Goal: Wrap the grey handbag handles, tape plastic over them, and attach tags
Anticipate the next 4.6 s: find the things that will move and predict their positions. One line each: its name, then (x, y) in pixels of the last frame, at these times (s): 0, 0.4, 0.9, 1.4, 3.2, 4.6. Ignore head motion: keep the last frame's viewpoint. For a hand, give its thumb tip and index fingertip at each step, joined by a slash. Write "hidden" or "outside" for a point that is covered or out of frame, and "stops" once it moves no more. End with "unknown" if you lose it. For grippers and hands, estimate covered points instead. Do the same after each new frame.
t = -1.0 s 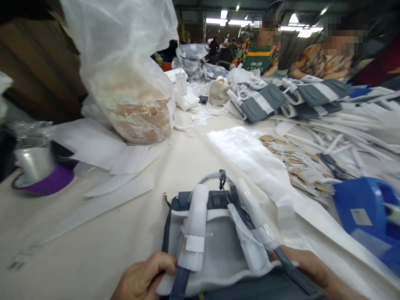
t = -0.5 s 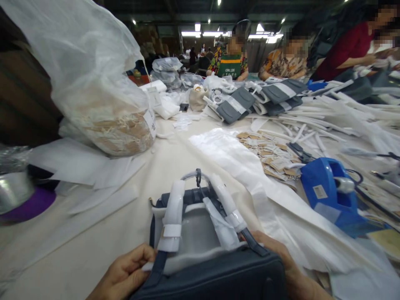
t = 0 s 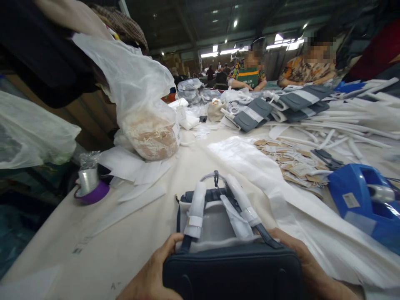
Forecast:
left hand: outside/(188, 241) outside/(187, 247) (192, 248)/(182, 243) (197, 227)/(195, 225) (160, 157)/(162, 153) (242, 214)/(239, 218)
right hand: (264, 246)/(260, 250) (289, 267)/(261, 238) (264, 261)/(261, 253) (265, 261)/(262, 254) (267, 264)/(263, 254) (262, 262)/(258, 250)

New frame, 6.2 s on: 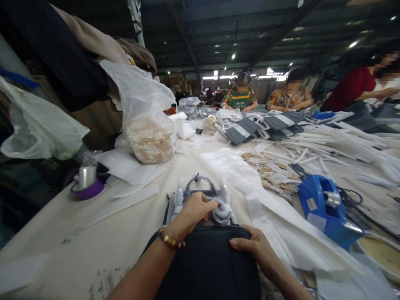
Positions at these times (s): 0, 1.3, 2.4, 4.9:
grey handbag with wrapped handles: (203, 246) (202, 240) (198, 233) (170, 252)
left hand: (216, 201)/(212, 198) (178, 244)/(181, 230) (175, 236)/(182, 221) (153, 280)/(156, 289)
right hand: (231, 243)/(230, 238) (225, 238)/(225, 235) (228, 237)/(218, 223) (134, 285)/(150, 276)

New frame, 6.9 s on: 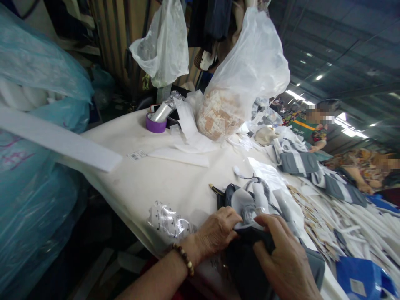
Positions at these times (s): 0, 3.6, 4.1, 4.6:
grey handbag with wrapped handles: (262, 246) (273, 237) (276, 233) (276, 235)
left hand: (236, 235)/(243, 230) (254, 229)/(246, 216) (251, 221)/(255, 209) (248, 224)/(255, 210)

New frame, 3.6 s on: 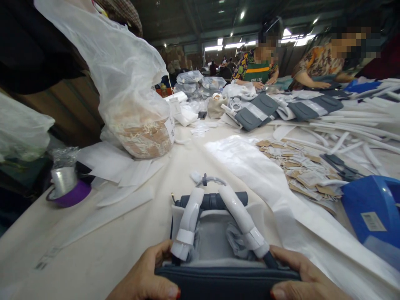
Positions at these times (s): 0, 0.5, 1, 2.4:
grey handbag with wrapped handles: (224, 267) (217, 266) (221, 265) (211, 272)
left hand: (172, 297)/(187, 254) (172, 281)/(192, 238) (170, 287)/(193, 239) (211, 205)/(216, 200)

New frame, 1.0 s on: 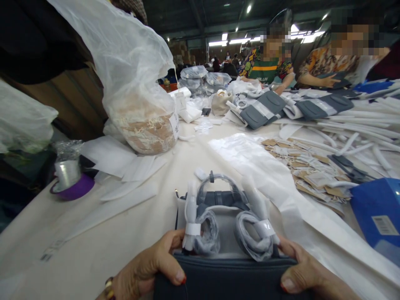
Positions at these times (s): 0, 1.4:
grey handbag with wrapped handles: (228, 264) (216, 270)
left hand: (176, 285)/(199, 237) (216, 203)/(221, 198)
right hand: (290, 290)/(247, 230) (248, 263)/(244, 256)

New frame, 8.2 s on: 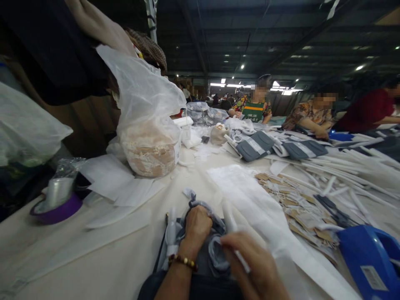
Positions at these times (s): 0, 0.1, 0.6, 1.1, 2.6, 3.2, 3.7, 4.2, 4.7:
grey handbag with wrapped handles: (201, 271) (201, 281) (202, 292) (200, 295) (204, 286) outside outside outside outside
translucent white wrapping strip: hidden hidden hidden (203, 229) (197, 204) (196, 294) outside (204, 296) (204, 297)
right hand: (228, 241)/(220, 237) (220, 266)/(209, 266) (214, 280)/(206, 282) (215, 281)/(207, 284) (188, 191)/(190, 194) outside outside outside outside

